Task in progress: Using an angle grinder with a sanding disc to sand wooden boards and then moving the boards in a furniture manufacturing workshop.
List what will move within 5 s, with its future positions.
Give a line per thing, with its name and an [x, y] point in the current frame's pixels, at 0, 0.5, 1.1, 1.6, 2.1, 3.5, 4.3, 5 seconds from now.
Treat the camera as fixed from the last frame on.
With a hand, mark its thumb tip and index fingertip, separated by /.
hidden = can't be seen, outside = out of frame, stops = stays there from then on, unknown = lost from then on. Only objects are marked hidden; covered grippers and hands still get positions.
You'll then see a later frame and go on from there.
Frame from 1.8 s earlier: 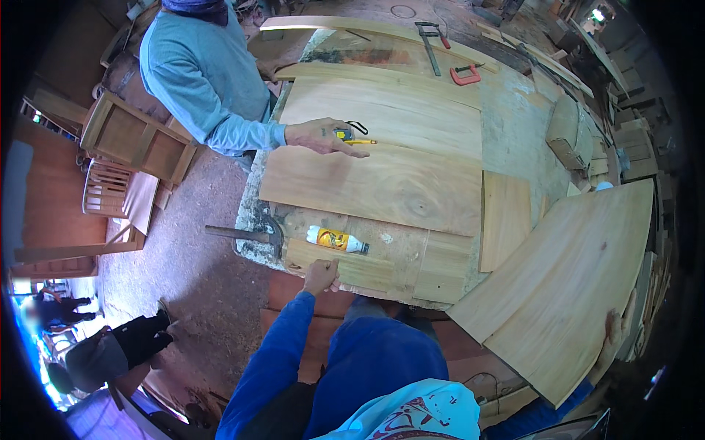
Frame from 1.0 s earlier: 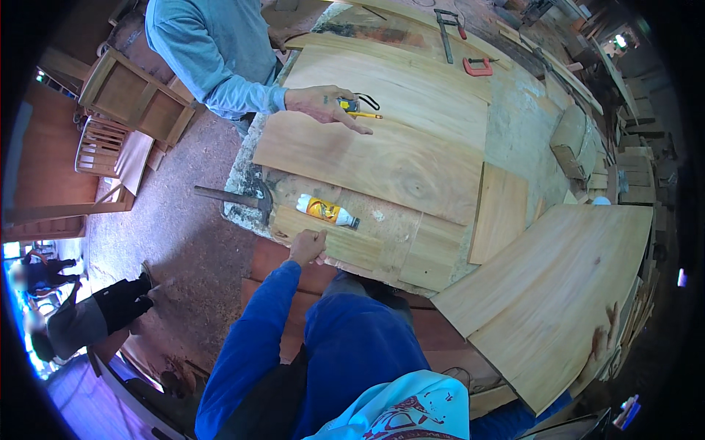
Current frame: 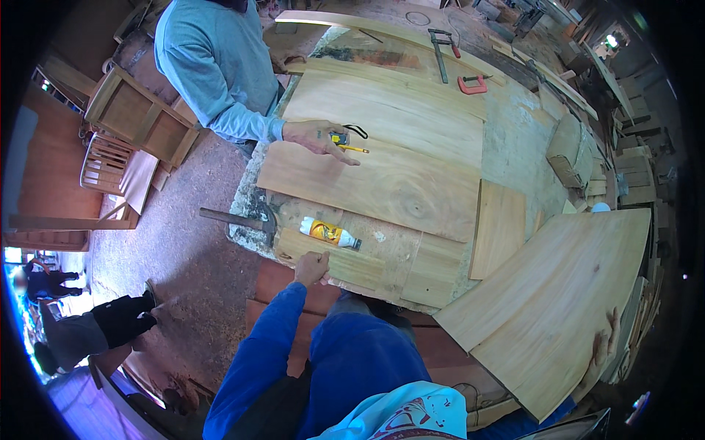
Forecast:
right hand: [609, 331]/[615, 308] [608, 329]/[615, 307] [607, 330]/[614, 307] [603, 329]/[616, 308] [608, 331]/[617, 309] [603, 333]/[619, 309] [605, 332]/[618, 310] [608, 315]/[620, 285]

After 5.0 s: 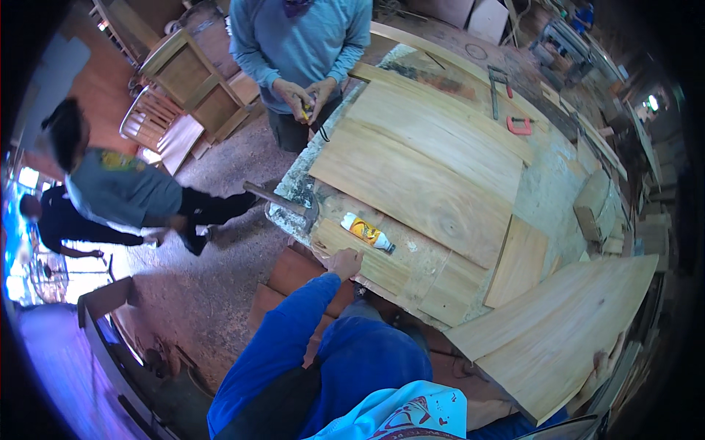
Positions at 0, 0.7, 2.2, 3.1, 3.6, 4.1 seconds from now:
large glued wooden panel: [560, 328] [531, 324] [530, 323] [555, 327] [559, 340] [557, 327]
left hand: [361, 253]/[355, 263] [369, 284]/[365, 267] [370, 280]/[370, 271] [369, 287]/[370, 265] [365, 282]/[364, 268] [361, 285]/[358, 273]
right hand: [606, 352]/[620, 328] [563, 247]/[565, 223] [575, 278]/[585, 255] [613, 323]/[622, 304] [616, 334]/[612, 324] [602, 320]/[607, 304]

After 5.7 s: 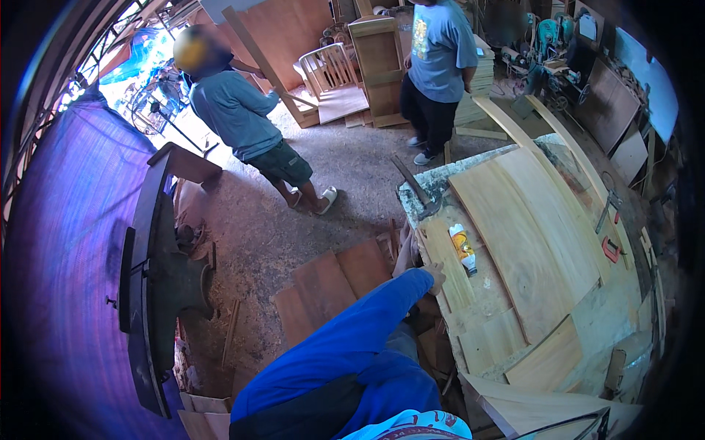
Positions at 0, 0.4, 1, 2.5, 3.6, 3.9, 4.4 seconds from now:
large glued wooden panel: hidden [542, 407] [546, 410] [551, 423] stops

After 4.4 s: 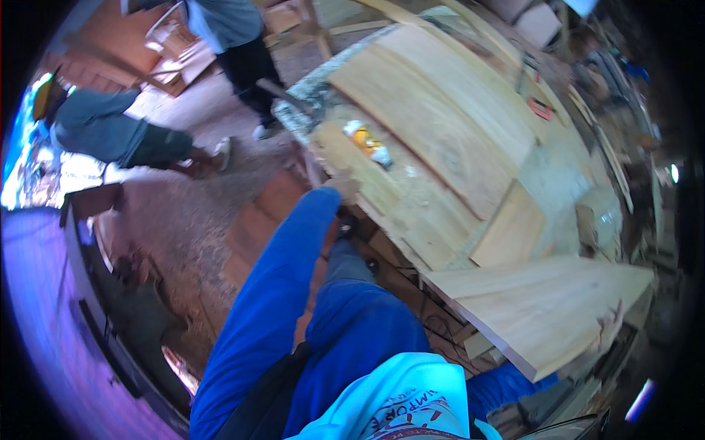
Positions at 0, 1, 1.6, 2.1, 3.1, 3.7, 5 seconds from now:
large glued wooden panel: [542, 306] [546, 317] [537, 328] [533, 334] [533, 342] [517, 323] [485, 266]
left hand: [351, 199]/[354, 195] [356, 197]/[358, 189] [354, 196]/[357, 185] [353, 195]/[359, 184] [421, 300]/[452, 281] [462, 246]/[489, 241] [393, 246]/[383, 251]
right hand: [606, 320]/[613, 306] [612, 334]/[623, 313] [611, 330]/[619, 315] [603, 341]/[616, 330] [587, 360]/[594, 343] [564, 381]/[566, 368] [434, 315]/[431, 309]

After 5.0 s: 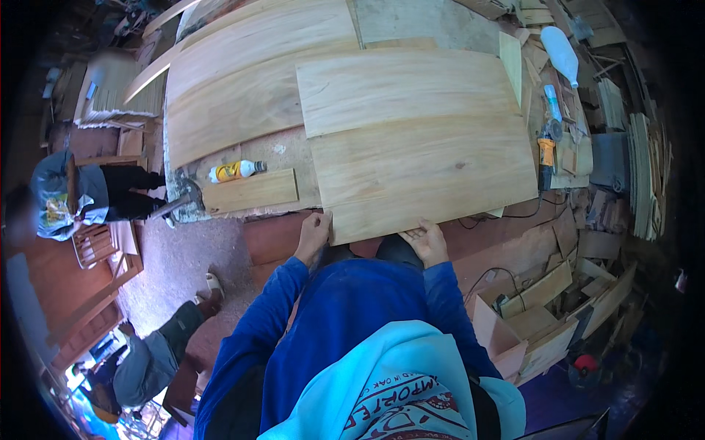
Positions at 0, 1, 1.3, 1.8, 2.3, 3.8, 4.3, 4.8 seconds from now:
left hand: [328, 213]/[328, 222] [344, 215]/[328, 214] [347, 211]/[327, 211] [353, 207]/[332, 205] [343, 213]/[323, 209] [335, 219]/[325, 218] [336, 220]/[326, 220] [340, 216]/[328, 213]
right hand: [421, 218]/[415, 215] [412, 153]/[421, 117] [412, 159]/[420, 123] [419, 154]/[422, 113] [408, 153]/[413, 117] [437, 160]/[437, 122] [438, 165]/[440, 124] [442, 160]/[444, 118]

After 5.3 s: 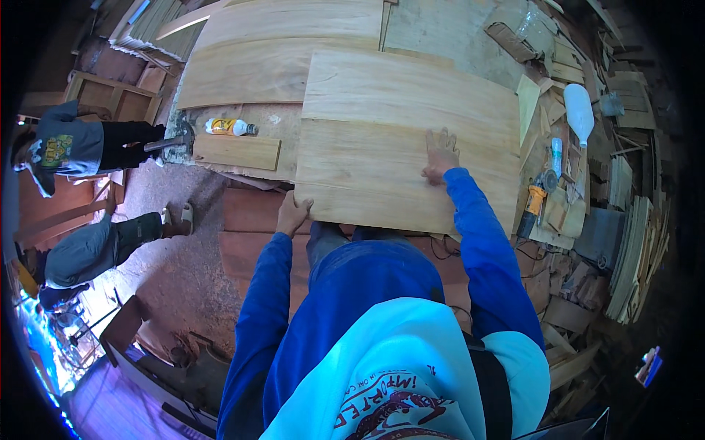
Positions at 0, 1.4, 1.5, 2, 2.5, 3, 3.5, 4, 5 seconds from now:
left hand: [310, 200]/[301, 195] [317, 202]/[305, 179] [322, 208]/[311, 183] [340, 209]/[328, 182] [328, 226]/[334, 195] [328, 215]/[338, 185] [326, 228]/[333, 195] [329, 212]/[340, 191] [329, 221]/[365, 177]
right hand: [426, 173]/[431, 130] [426, 175]/[429, 138] [425, 174]/[429, 137] [426, 174]/[431, 139] [434, 242]/[444, 215] [440, 196]/[457, 173] [469, 156]/[484, 143] [440, 240]/[452, 208] [467, 187]/[457, 168]

